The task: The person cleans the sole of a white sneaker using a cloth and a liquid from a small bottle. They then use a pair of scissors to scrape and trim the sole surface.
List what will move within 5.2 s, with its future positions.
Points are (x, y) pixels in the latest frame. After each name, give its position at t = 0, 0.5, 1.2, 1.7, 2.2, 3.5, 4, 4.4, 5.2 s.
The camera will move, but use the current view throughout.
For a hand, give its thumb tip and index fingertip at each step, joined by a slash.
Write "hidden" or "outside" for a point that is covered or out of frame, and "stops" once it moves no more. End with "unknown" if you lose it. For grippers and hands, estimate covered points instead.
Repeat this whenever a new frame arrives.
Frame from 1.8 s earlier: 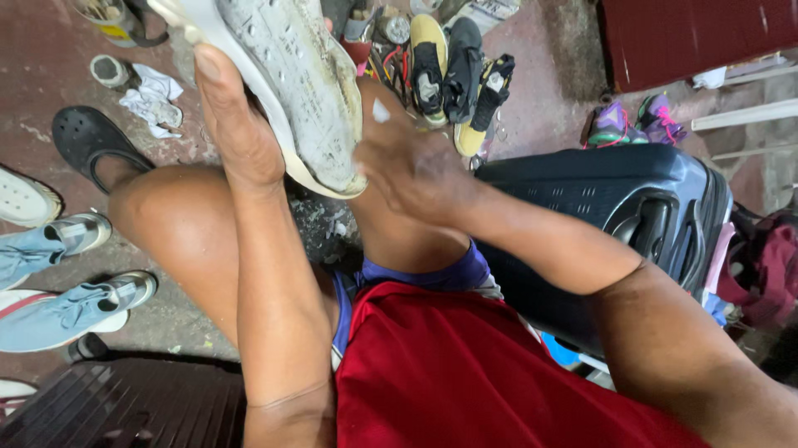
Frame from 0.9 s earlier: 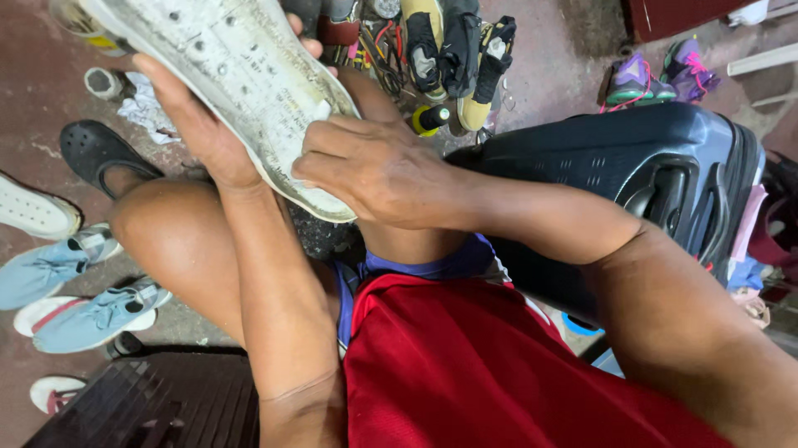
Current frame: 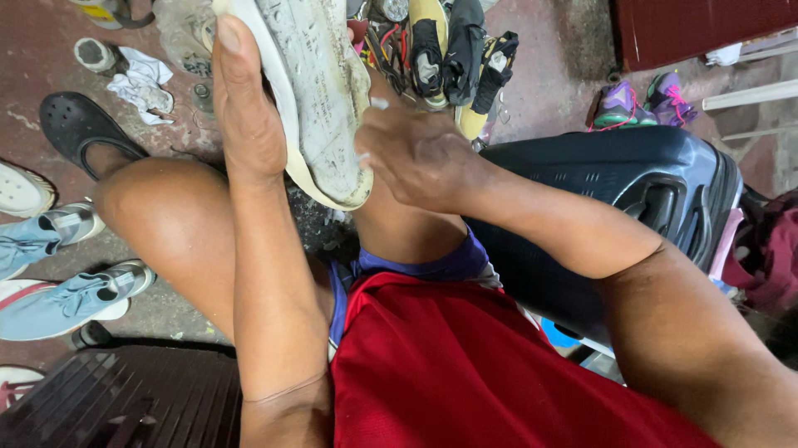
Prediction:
white sneaker sole: (309, 72) (306, 78) (289, 67) (280, 54) (298, 93) (311, 157) (325, 164) (322, 146) (280, 144)
small white cloth: (364, 157) (368, 161) (309, 191) (301, 144) (288, 112) (279, 14) (292, 5) (304, 5) (323, 108)
left hand: (215, 41)/(304, 10) (201, 41)/(310, 11) (184, 29)/(290, 5) (212, 40)/outside (220, 61)/(291, 34) (195, 81)/(282, 31) (227, 56)/(324, 49) (226, 49)/(323, 48) (162, 79)/(226, 20)
right hand: (364, 159)/(375, 152) (367, 174)/(367, 159) (319, 193)/(312, 183) (312, 160)/(313, 146) (318, 133)/(307, 96) (284, 39)/(293, 10) (306, 24)/outside (316, 24)/outside (328, 121)/(317, 102)

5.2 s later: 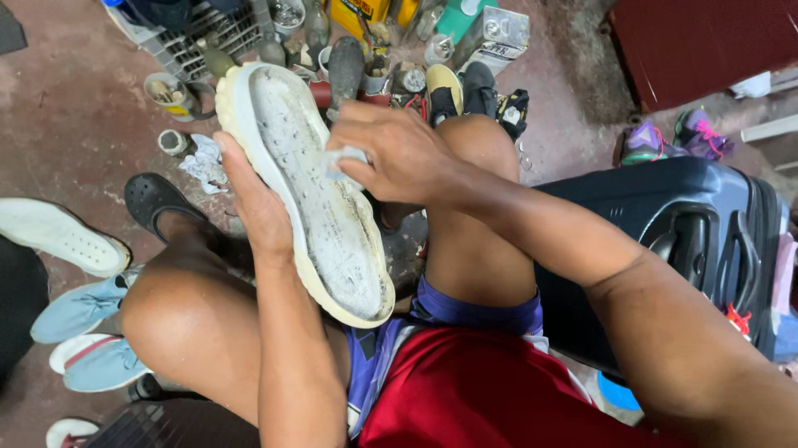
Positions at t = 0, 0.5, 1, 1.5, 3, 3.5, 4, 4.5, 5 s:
white sneaker sole: (308, 193) (325, 200) (339, 203) (328, 211) (267, 179) (298, 185) (302, 186) (282, 183) (268, 170)
small white cloth: (344, 162) (323, 103) (310, 101) (292, 111) (327, 257) (345, 226) (351, 270) (330, 262) (296, 242)
left hand: (218, 144)/(269, 99) (238, 123)/(318, 109) (262, 124)/(319, 114) (247, 130)/(320, 121) (155, 163)/(253, 129) (208, 151)/(261, 108) (222, 151)/(264, 125) (184, 162)/(252, 121) (166, 148)/(254, 98)
right hand: (348, 172)/(339, 157) (331, 120)/(326, 98) (317, 119)/(314, 99) (310, 127)/(300, 100) (341, 280)/(323, 267) (347, 246)/(342, 239) (348, 290)/(341, 277) (326, 283)/(326, 273) (315, 256)/(300, 242)

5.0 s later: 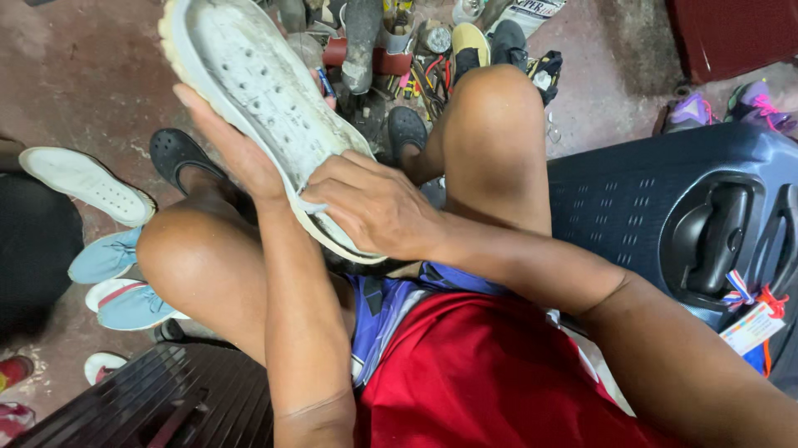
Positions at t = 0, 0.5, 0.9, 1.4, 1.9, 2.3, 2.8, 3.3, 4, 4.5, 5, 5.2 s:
white sneaker sole: (274, 118) (327, 152) (292, 121) (172, 138) (217, 152) (278, 132) (305, 110) (272, 87) (308, 81) (351, 201) (336, 212) (336, 212)
small white cloth: (312, 204) (266, 41) (304, 93) (382, 84) (497, 42) (439, 158) stops
dark metal scissors: hidden hidden hidden hidden hidden hidden hidden hidden (434, 90) (459, 89) (380, 202) (375, 198)
left hand: (169, 91)/(257, 38) (227, 89)/(268, 44) (196, 88)/(235, 44) (15, 138)/(67, 72) (94, 92)/(160, 51) (171, 29)/(241, 20) (190, 10)/(270, 14) (149, 38)/(257, 27) (199, 27)/outside (290, 152)/(281, 121) (349, 173)/(326, 156) (325, 162)/(326, 170)
right hand: (323, 206)/(306, 190) (276, 46)/(278, 13) (327, 109)/(319, 95) (413, 91)/(404, 72) (539, 11)/outside (481, 100)/(475, 107) (416, 88)/(422, 75) (413, 91)/(424, 70) (430, 69)/(432, 83) (470, 90)/(434, 98) (371, 194)/(361, 213) (408, 189)/(355, 197)

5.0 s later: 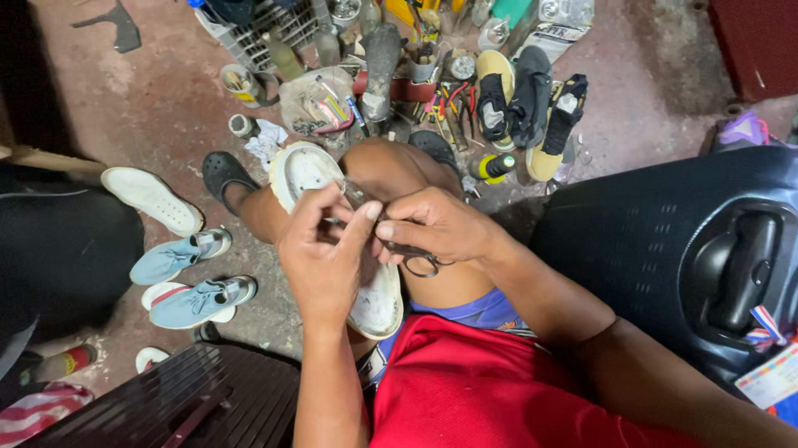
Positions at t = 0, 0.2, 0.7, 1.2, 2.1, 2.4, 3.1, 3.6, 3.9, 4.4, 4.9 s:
white sneaker sole: (349, 249) (349, 249) (349, 249) (349, 249) (349, 249) (336, 252) (307, 233) (315, 227) (321, 227) stops
dark metal scissors: (393, 236) (387, 233) (386, 228) (384, 189) (488, 112) (509, 82) (429, 123) (420, 126) (414, 133) (411, 133) (407, 130)
left hand: (363, 209)/(343, 191) (342, 197)/(343, 204) (306, 189)/(315, 206) (300, 180)/(314, 179) (265, 236)/(244, 222) (294, 191)/(274, 175) (298, 132)/(317, 108) (303, 125)/(320, 104) stops
right hand: (386, 227)/(377, 244) (416, 228)/(370, 230) (493, 171)/(362, 205) (472, 132)/(378, 181) (502, 96)/(489, 94) (504, 84)/(504, 65) (388, 147)/(391, 130) (368, 142)/(364, 121) (362, 141)/(362, 124) stops

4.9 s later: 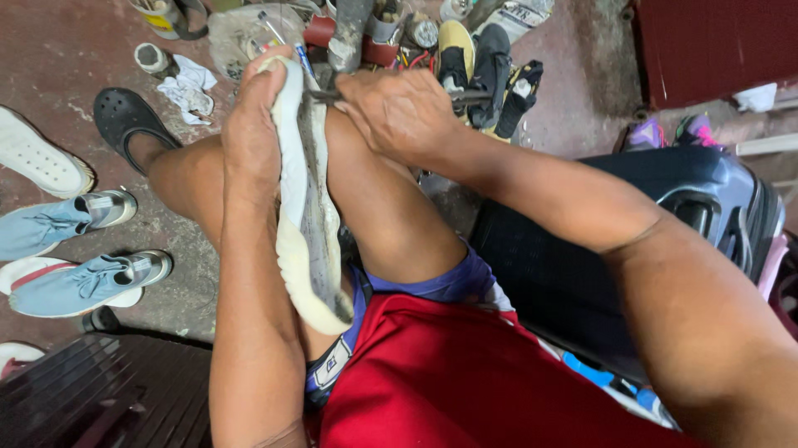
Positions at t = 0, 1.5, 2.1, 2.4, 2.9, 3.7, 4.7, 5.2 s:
white sneaker sole: (308, 199) (313, 197) (318, 193) (316, 193) (315, 185) (318, 190) (322, 191) (325, 189)
dark metal scissors: (399, 97) (407, 102) (410, 105) (408, 109) (405, 94) (415, 86) (407, 84) (417, 81)
left hand: (273, 74)/(294, 55) (272, 74)/(289, 48) (278, 78)/(290, 47) (276, 78)/(289, 48) (272, 79)/(287, 47) (279, 87)/(293, 51) stops
right hand: (344, 104)/(346, 81) (345, 104)/(356, 81) (347, 105)/(356, 86) (351, 107)/(353, 89) (350, 107)/(356, 90) (345, 106)/(358, 78) (331, 113)/(367, 78) (337, 104)/(364, 66)

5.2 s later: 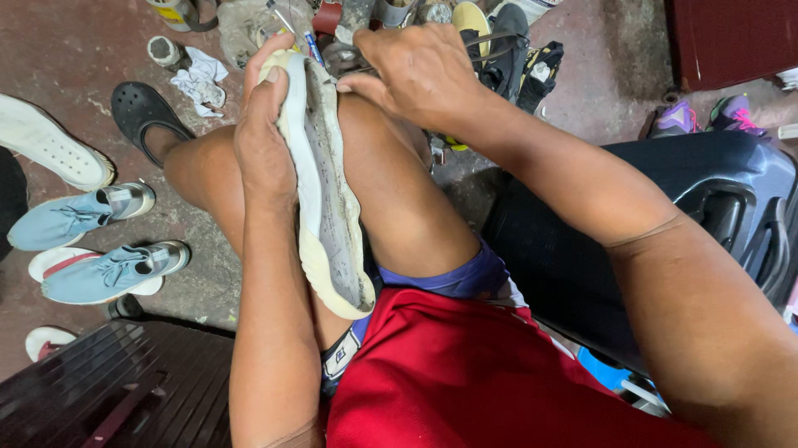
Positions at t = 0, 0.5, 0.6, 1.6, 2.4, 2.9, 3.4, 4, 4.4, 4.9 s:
dark metal scissors: (421, 62) (423, 64) (422, 65) (415, 65) (417, 65) (419, 62) (407, 58) (416, 65) (428, 71) (440, 56)
left hand: (274, 77)/(288, 36) (277, 77)/(288, 36) (276, 76)/(288, 35) (276, 80)/(288, 39) (278, 77)/(292, 39) (285, 76)/(297, 40) (284, 78)/(294, 40) (280, 75)/(292, 34) (275, 77)/(287, 34) (251, 81)/(278, 29)
right hand: (337, 90)/(364, 47) (333, 97)/(365, 55) (333, 97)/(366, 54) (352, 103)/(382, 75) (338, 113)/(357, 55) (336, 102)/(366, 62) (338, 101)/(370, 57) (350, 112)/(376, 76) (363, 122)/(395, 89) (358, 99)/(387, 55)

